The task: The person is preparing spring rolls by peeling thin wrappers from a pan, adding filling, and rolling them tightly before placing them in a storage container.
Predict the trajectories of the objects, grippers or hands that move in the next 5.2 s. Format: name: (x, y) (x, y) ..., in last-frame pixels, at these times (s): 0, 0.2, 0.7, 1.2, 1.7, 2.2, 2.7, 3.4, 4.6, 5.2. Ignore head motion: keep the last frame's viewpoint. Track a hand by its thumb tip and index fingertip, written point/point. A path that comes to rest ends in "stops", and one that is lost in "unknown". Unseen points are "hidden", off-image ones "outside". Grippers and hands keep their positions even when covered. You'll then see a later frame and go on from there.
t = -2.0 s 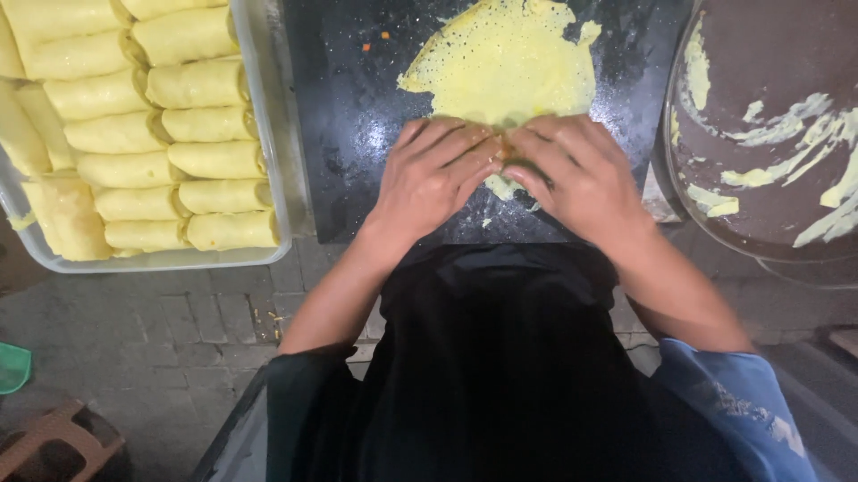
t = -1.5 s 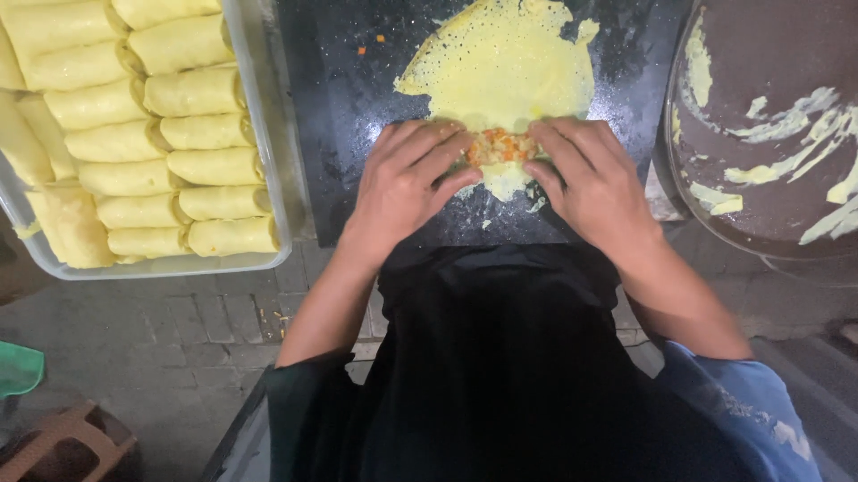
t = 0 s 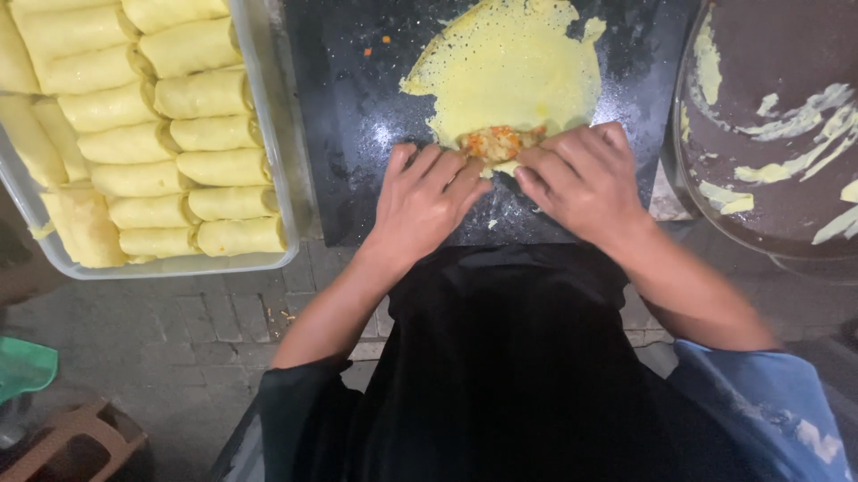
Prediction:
left hand: (490, 176)/(476, 166) (477, 162)/(470, 165) (474, 206)/(461, 152) (469, 151)/(454, 137) (465, 191)/(453, 137) (465, 152)/(444, 125) (473, 174)/(472, 162) (492, 171)/(505, 146) (498, 180)/(481, 169) (501, 141)/(488, 134)
right hand: (521, 161)/(528, 156) (521, 153)/(528, 147) (534, 191)/(554, 148) (544, 177)/(556, 144) (532, 164)/(554, 130) (559, 193)/(570, 146) (547, 160)/(555, 148) (530, 181)/(538, 160) (507, 172)/(514, 161) (507, 146)/(507, 128)

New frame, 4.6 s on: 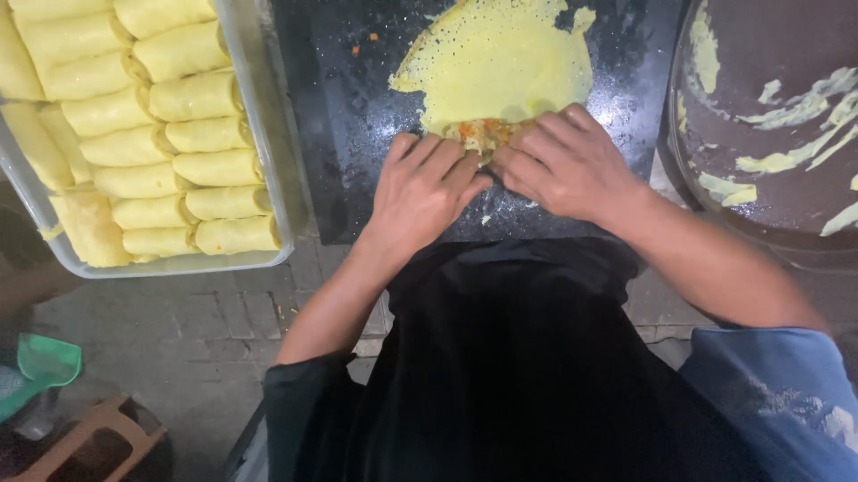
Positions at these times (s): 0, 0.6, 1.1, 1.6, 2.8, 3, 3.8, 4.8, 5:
yellow spring roll wrapper with filling: (496, 75) (496, 64) (489, 63) (492, 59) (483, 59) (481, 63) (480, 60) (478, 69) (478, 70)
left hand: (490, 171)/(473, 161) (492, 131)/(478, 124) (485, 132)/(481, 114) (476, 131)/(471, 88) (463, 138)/(464, 132) (429, 130)/(431, 112) (404, 79)/(413, 86) (429, 138)/(429, 119) (438, 132)/(420, 99)
right hand: (501, 164)/(508, 152) (500, 137)/(499, 119) (515, 83)/(519, 64) (508, 132)/(509, 88) (510, 142)/(524, 119) (525, 130)/(522, 108) (511, 126)/(486, 114) (483, 138)/(464, 83) (481, 147)/(471, 91)

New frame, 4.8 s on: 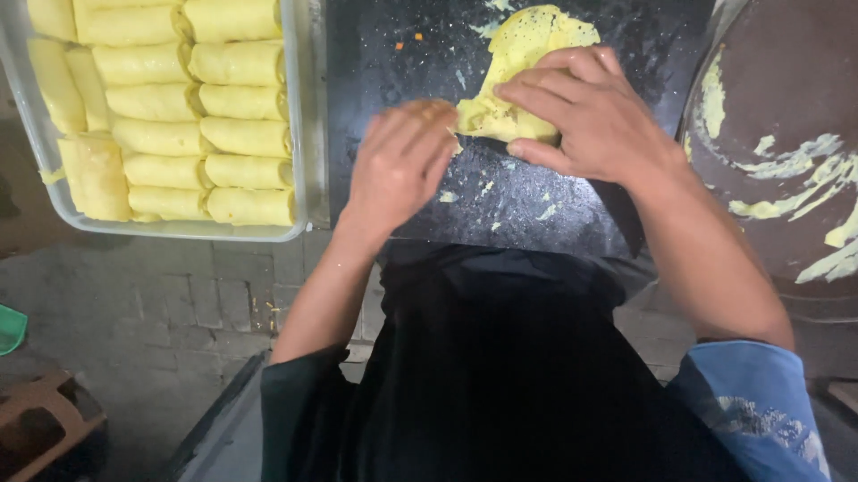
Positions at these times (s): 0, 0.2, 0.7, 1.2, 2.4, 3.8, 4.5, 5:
yellow spring roll wrapper with filling: (516, 83) (516, 84) (524, 80) (531, 79) (532, 83) (541, 73) (545, 55) (551, 41)
left hand: (462, 139)/(465, 121) (468, 136)/(456, 102) (462, 124)/(481, 124) (496, 140)/(503, 139) (494, 112)/(522, 109) (518, 99)/(521, 64) (525, 75)/(529, 38) (538, 9)/outside
right hand: (511, 147)/(500, 94) (508, 155)/(505, 102) (500, 162)/(490, 99) (512, 170)/(485, 98) (540, 156)/(526, 54) (557, 96)/(566, 81) (557, 72)/(559, 48) (548, 84)/(570, 37)

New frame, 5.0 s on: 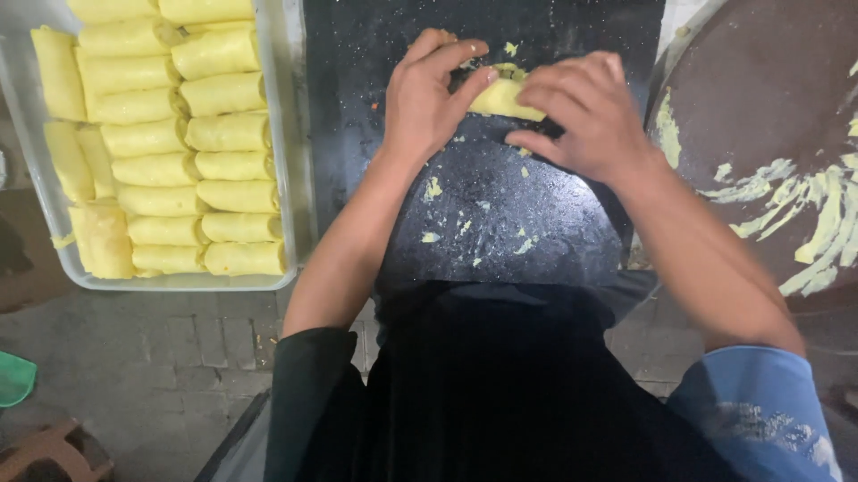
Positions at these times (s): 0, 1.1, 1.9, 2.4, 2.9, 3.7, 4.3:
yellow spring roll wrapper with filling: (508, 98) (512, 70) (502, 159) (451, 195) (382, 233) (433, 293) (110, 238)
left hand: (493, 72)/(486, 51) (503, 76)/(502, 41) (485, 136)/(482, 101) (390, 313)/(386, 302) (259, 337)/(254, 321) (428, 324)/(413, 286) (151, 256)/(141, 232)
right hand: (508, 136)/(524, 94) (532, 85)/(530, 55) (513, 143)/(490, 129) (474, 253)/(444, 230) (406, 274)/(369, 219) (448, 319)/(433, 252) (517, 255)/(499, 210)

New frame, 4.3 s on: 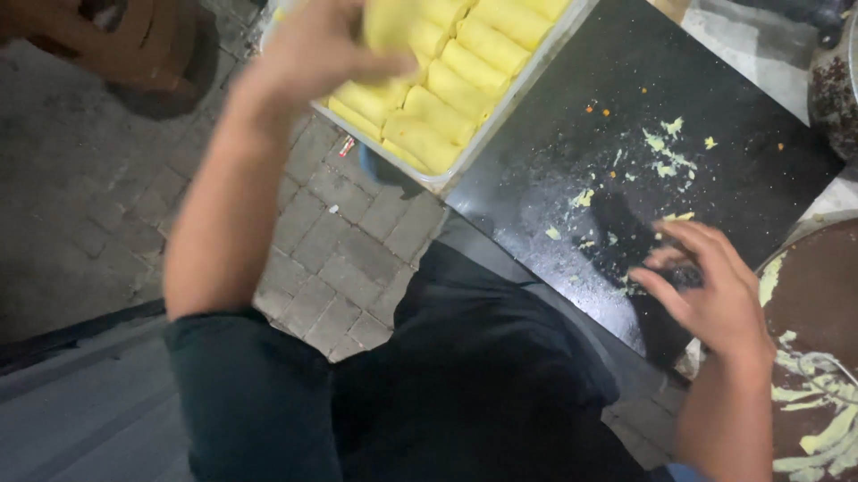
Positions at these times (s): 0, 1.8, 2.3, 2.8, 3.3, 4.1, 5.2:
left hand: (413, 60)/(395, 42) (590, 216)/(620, 181) (606, 218)/(618, 211) (593, 217)/(606, 204) (591, 214)/(601, 199) (574, 243)/(593, 215) (560, 225)/(549, 211)

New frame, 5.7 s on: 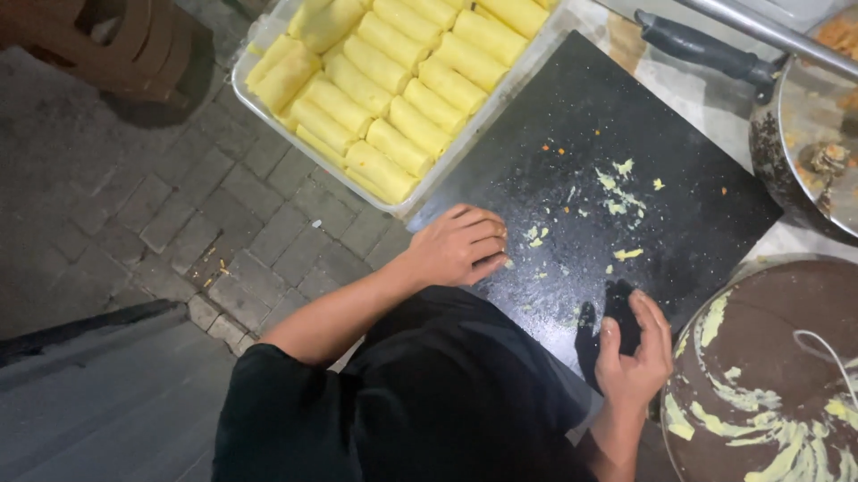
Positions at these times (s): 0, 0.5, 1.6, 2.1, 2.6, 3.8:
right hand: (613, 319)/(633, 300) (618, 319)/(636, 302) (622, 318)/(631, 299) stops

